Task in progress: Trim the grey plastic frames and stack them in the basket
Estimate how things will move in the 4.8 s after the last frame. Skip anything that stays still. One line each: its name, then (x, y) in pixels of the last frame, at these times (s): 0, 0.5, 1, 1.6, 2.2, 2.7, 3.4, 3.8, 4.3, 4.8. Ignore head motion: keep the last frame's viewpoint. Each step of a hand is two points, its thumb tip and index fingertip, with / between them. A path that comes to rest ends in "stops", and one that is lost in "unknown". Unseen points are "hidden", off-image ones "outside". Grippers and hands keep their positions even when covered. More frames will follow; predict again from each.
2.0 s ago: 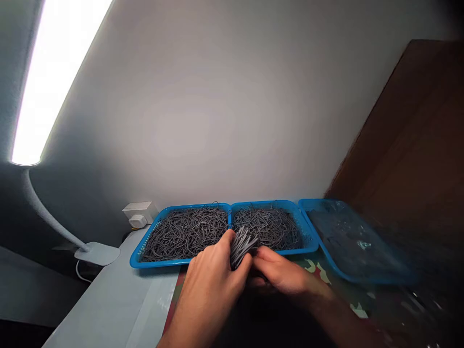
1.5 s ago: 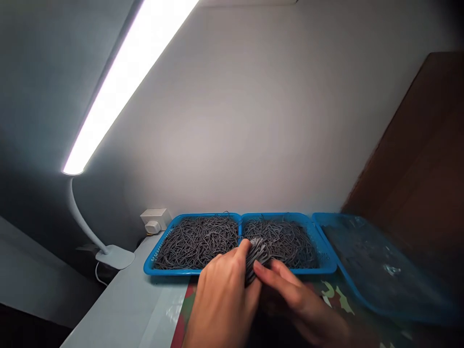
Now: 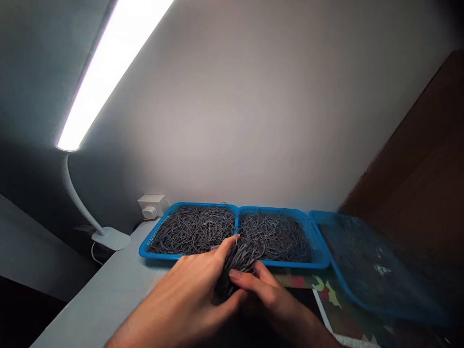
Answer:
bundle of aligned grey plastic frames: (238, 263) (238, 268) (246, 260) (238, 274) (236, 264) (247, 265) (268, 272) (269, 285) (265, 278) (270, 276)
white tie strip: hidden hidden hidden hidden hidden hidden (292, 257) (316, 273) (289, 244) (270, 232)
left hand: (233, 283)/(236, 237) (226, 253)/(241, 241) (219, 276)/(244, 248) (229, 245)/(221, 254) (227, 228)/(228, 234) (244, 224)/(243, 236) (269, 229)/(266, 240) (267, 224)/(259, 239) (279, 235)/(277, 244) (273, 232)/(238, 188)
right hand: (230, 270)/(225, 266) (230, 268)/(215, 269) (242, 262)/(230, 264) (238, 263)/(227, 265) (244, 252)/(256, 270) (252, 254)/(277, 295) (273, 263)/(291, 272) (296, 274)/(306, 281) (278, 245)/(279, 254) (284, 252)/(269, 242)

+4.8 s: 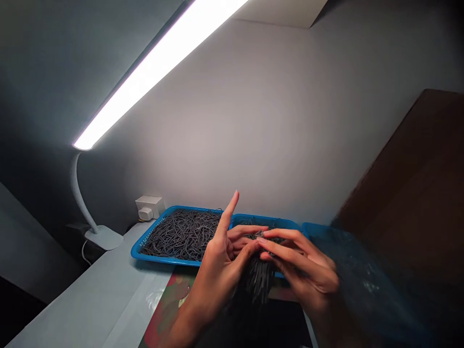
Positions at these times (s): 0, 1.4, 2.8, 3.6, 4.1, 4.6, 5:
bundle of aligned grey plastic frames: (257, 278) (275, 279) (255, 302) (248, 298) (249, 297) (260, 291) (256, 293)
white tie strip: (260, 238) (280, 241) (270, 250) (263, 259) (262, 248) (273, 260) hidden
left hand: (262, 237)/(234, 195) (281, 245)/(284, 246) (277, 257)/(267, 278) (268, 247)/(250, 275) (256, 248)/(272, 252) (261, 259)/(281, 258) (254, 269)/(281, 268)
right hand: (271, 257)/(257, 246) (284, 234)/(275, 224) (281, 255)/(278, 252) (264, 256)/(269, 276) (259, 263)/(252, 270) (268, 259)/(275, 259) (273, 258)/(269, 270)

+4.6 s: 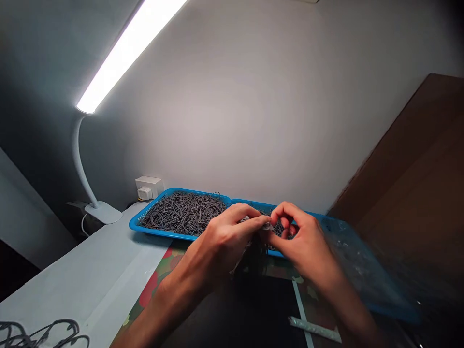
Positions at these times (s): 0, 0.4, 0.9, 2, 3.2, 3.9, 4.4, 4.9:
bundle of aligned grey plastic frames: (252, 253) (248, 252) (260, 255) (258, 247) (271, 261) (273, 263) (285, 250) (260, 252)
white tie strip: (267, 227) hidden hidden (262, 214) hidden (275, 217) (291, 228) (267, 213)
left hand: (255, 223)/(274, 223) (247, 231)/(274, 228) (257, 238)/(267, 236) (257, 220)/(259, 228) (257, 223)/(267, 237) (273, 243)/(281, 246) (306, 286)/(307, 290) (258, 208)/(257, 212)
right hand: (262, 228)/(269, 228) (266, 225)/(262, 233) (264, 229)/(269, 237) (277, 212)/(268, 226) (272, 220)/(273, 232) (271, 201)/(269, 214) (280, 193)/(282, 207) (271, 203)/(273, 207)

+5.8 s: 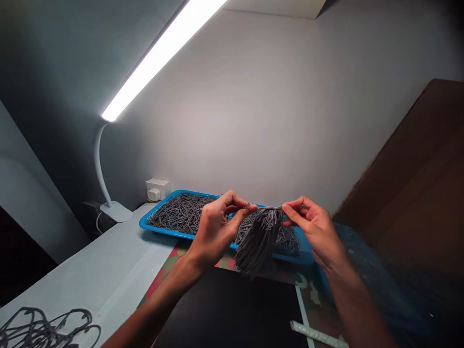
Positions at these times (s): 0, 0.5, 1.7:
bundle of aligned grey plastic frames: (258, 238) (269, 241) (304, 267)
white tie strip: (270, 208) (269, 214) (307, 209)
left hand: (254, 207)/(248, 214) (262, 213)/(260, 220) (325, 284)/(306, 276)
right hand: (280, 203)/(286, 213) (274, 206)/(273, 214) (320, 239)/(286, 237)

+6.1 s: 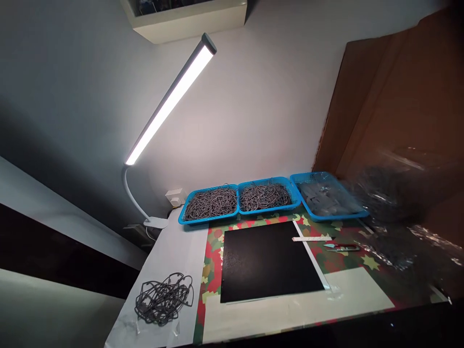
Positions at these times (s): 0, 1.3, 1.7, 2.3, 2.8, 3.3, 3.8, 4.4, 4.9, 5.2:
tangled clump of grey plastic frames: hidden hidden hidden hidden hidden (262, 200) (260, 184) (261, 175) (259, 154) (249, 134)

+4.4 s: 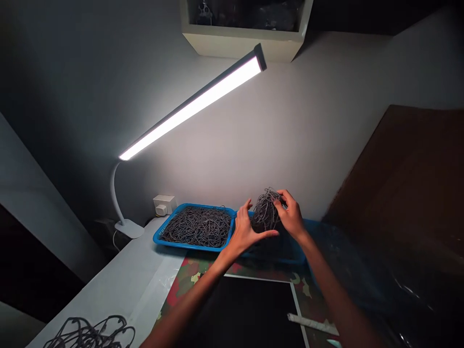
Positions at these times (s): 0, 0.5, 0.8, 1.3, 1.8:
tangled clump of grey plastic frames: (266, 212) (270, 187) (266, 164) (256, 164) (226, 257)
left hand: (275, 232)/(256, 203) (279, 179)/(278, 179) (283, 147)/(282, 156) (269, 163)/(267, 161) (212, 242)/(230, 236)
right hand: (268, 196)/(269, 196) (276, 194)/(283, 180) (254, 205)/(257, 196) (268, 195)/(263, 195) (227, 244)/(221, 245)

